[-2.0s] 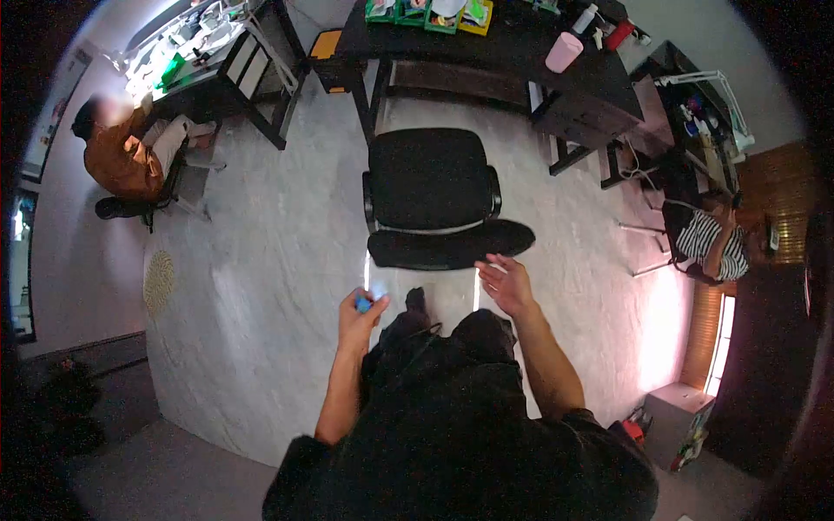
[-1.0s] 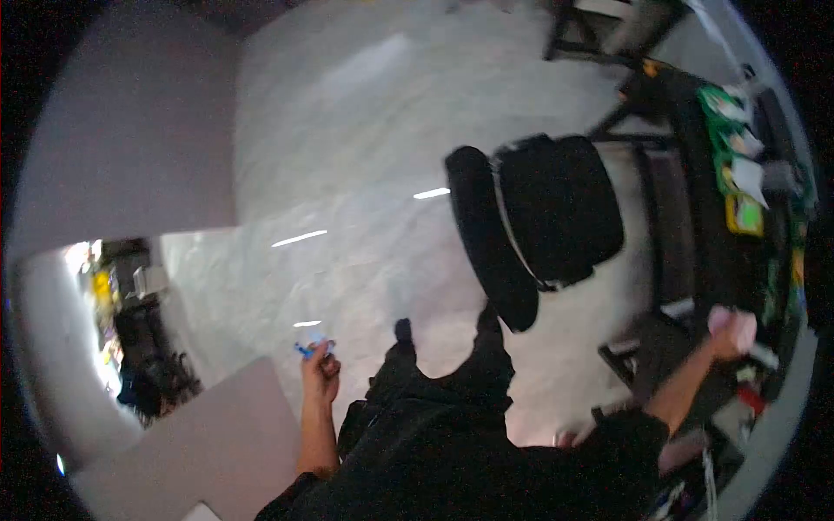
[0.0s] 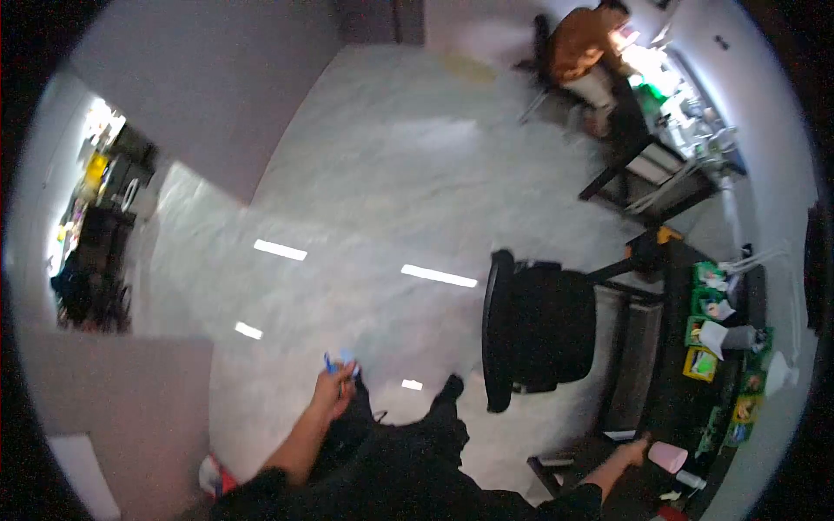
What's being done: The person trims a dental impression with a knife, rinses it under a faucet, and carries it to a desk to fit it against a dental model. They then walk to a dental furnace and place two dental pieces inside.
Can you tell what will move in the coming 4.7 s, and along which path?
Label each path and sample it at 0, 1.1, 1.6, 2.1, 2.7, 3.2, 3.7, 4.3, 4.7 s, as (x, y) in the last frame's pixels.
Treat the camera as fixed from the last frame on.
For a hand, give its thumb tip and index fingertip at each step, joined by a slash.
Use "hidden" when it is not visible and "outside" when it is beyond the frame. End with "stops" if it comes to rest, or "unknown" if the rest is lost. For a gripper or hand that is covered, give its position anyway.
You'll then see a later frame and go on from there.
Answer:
dental impression tray with blue handle: (331, 365) (130, 254) (114, 229) (111, 174) (111, 140) (114, 123) stops
pale blue dental model: (349, 361) (135, 245) (116, 222) (114, 168) (113, 135) (117, 119) (115, 121) (121, 116) (120, 115)
left hand: (351, 364)/(344, 369) (134, 245)/(137, 246) (116, 220)/(118, 224) (113, 168)/(114, 171) (113, 135)/(114, 137) (116, 119)/(117, 121) (114, 120)/(114, 123) (116, 122)/(117, 124) (112, 127)/(113, 124)
right hand: (640, 432)/(641, 440) (247, 209)/(246, 209) (130, 205)/(133, 206) (128, 147)/(130, 148) (111, 133)/(111, 135) (120, 117)/(121, 119) (115, 120)/(116, 121) (121, 115)/(122, 115) (119, 115)/(120, 115)

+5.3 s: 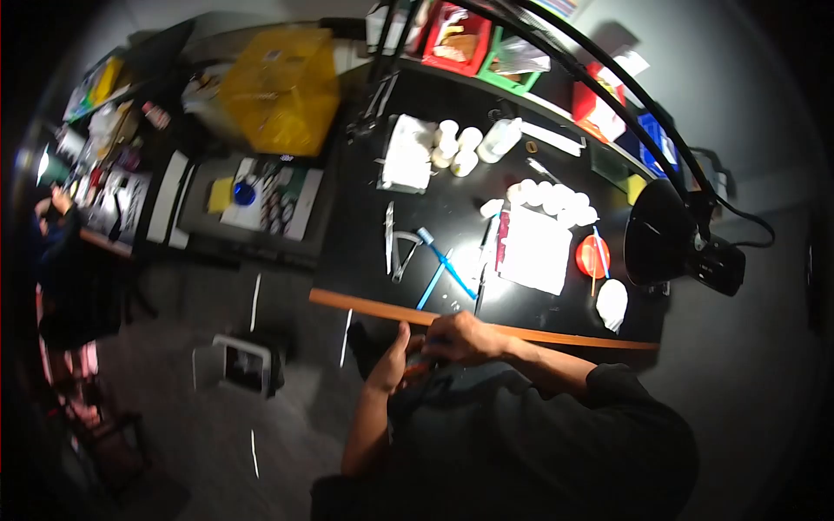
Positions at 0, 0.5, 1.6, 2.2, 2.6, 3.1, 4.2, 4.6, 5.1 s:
dental impression tray with blue handle: (417, 369) (466, 354) (545, 351) (531, 282) (528, 286) (544, 123) hidden hidden hidden
folded white paper slip: (521, 57) (521, 57) (521, 57) (521, 57) (521, 57) (521, 57) (520, 39) (517, 43) (529, 41)
left hand: (400, 322)/(434, 346) (380, 325)/(393, 329) (370, 348)/(384, 338) (361, 351)/(377, 339) (363, 356)/(382, 347) (362, 344)/(384, 330) stops
right hand: (429, 353)/(428, 344) (484, 344)/(483, 341) (567, 349)/(566, 350) (557, 285)/(555, 289) (551, 279)/(548, 279) (565, 118)/(567, 124) (539, 43)/(538, 34) (523, 56)/(526, 48) (513, 68)/(518, 56)

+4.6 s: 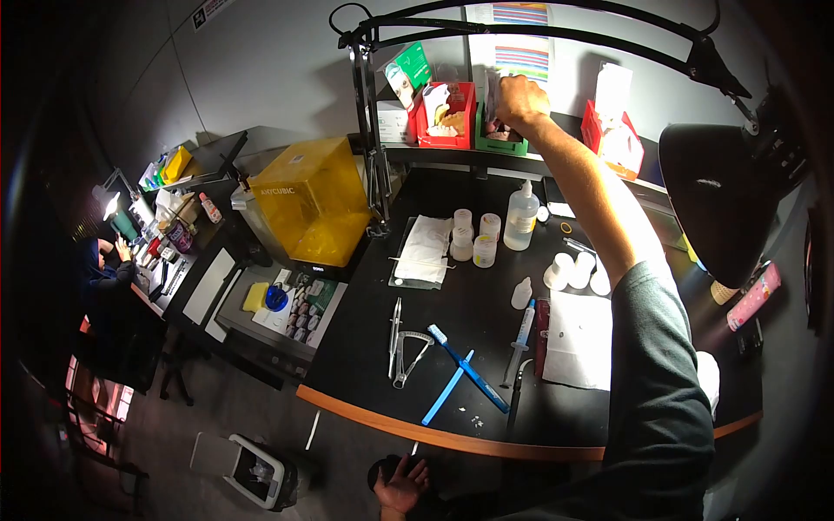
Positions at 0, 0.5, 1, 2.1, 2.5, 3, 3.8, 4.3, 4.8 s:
pale blue dental model: hidden hidden hidden (483, 499) (471, 496) (469, 503) (467, 505) (473, 502) (534, 418)
folded white paper slip: (493, 94) (499, 83) (517, 96) hidden hidden hidden hidden hidden hidden
left hand: (377, 468)/(408, 457) (378, 468)/(408, 456) (410, 471)/(421, 470) (477, 510)/(481, 492) (464, 507)/(468, 489) (457, 513)/(469, 494) (456, 515)/(473, 492) (464, 512)/(477, 491) (530, 432)/(532, 411)
right hand: (507, 108)/(508, 101) (503, 124)/(505, 112) (508, 402)/(490, 398) (598, 330)/(594, 324) (585, 325)/(579, 321) (588, 320)/(585, 315) (588, 328)/(588, 323) (603, 322)/(604, 319) (568, 398)/(562, 396)

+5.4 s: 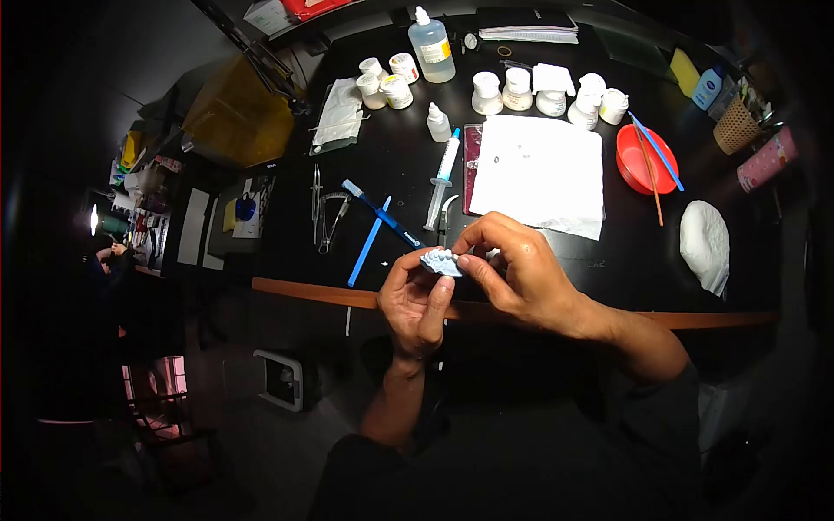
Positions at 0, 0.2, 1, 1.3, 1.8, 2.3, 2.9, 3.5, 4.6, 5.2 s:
pale blue dental model: (440, 262) (441, 261) (445, 259) (445, 262) (445, 261) (445, 261) (450, 263) (447, 263) (450, 285) (463, 288)
right hand: (468, 264)/(470, 254) (464, 261)/(465, 251) (463, 260)/(460, 258) (462, 261)/(460, 257) (468, 263)/(462, 256) (466, 259)/(462, 248) (477, 262)/(471, 260) (477, 266)/(466, 264) (465, 275)/(449, 256) (479, 282)/(470, 273)

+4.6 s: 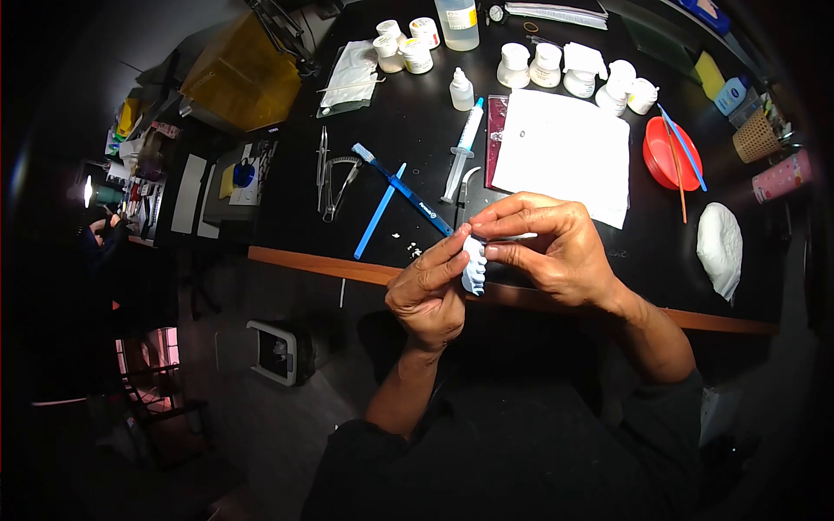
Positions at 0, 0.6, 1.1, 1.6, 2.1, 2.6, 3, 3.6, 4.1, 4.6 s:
pale blue dental model: (474, 264) (489, 269) (487, 261) (490, 267) (491, 268) (492, 269) (491, 268) (493, 264) (506, 264) (507, 272)
left hand: (462, 266)/(471, 255) (483, 280)/(484, 276) (484, 275)/(463, 250) (496, 279)/(479, 260) (497, 277)/(482, 263) (500, 278)/(484, 263) (501, 279)/(481, 260) (500, 276)/(479, 249) (491, 274)/(489, 262) (477, 281)/(478, 270)
right hand: (493, 255)/(478, 233) (508, 263)/(500, 252) (502, 272)/(487, 242) (510, 277)/(489, 239) (510, 279)/(489, 240) (514, 273)/(492, 238) (513, 275)/(493, 240) (515, 269)/(497, 240) (523, 274)/(512, 254) (533, 283)/(524, 265)

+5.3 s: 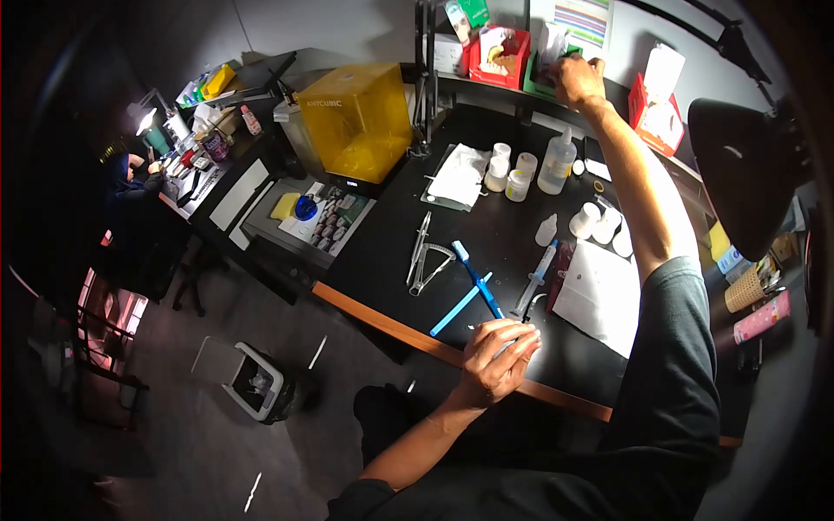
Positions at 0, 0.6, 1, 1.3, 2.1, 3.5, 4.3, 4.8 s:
left hand: (536, 341)/(537, 334) (533, 339)/(534, 331) (532, 337)/(533, 330) (546, 350)/(547, 341) (493, 393)/(493, 371) (436, 419)/(432, 422) (458, 408)/(451, 404) (481, 405)/(477, 396)
right hand: (560, 85)/(555, 76) (569, 96)/(558, 83) (583, 160)/(565, 143) (644, 388)/(643, 379) (621, 474)/(618, 465) (545, 471)/(539, 459) (617, 394)/(620, 385) (615, 388)/(618, 381)

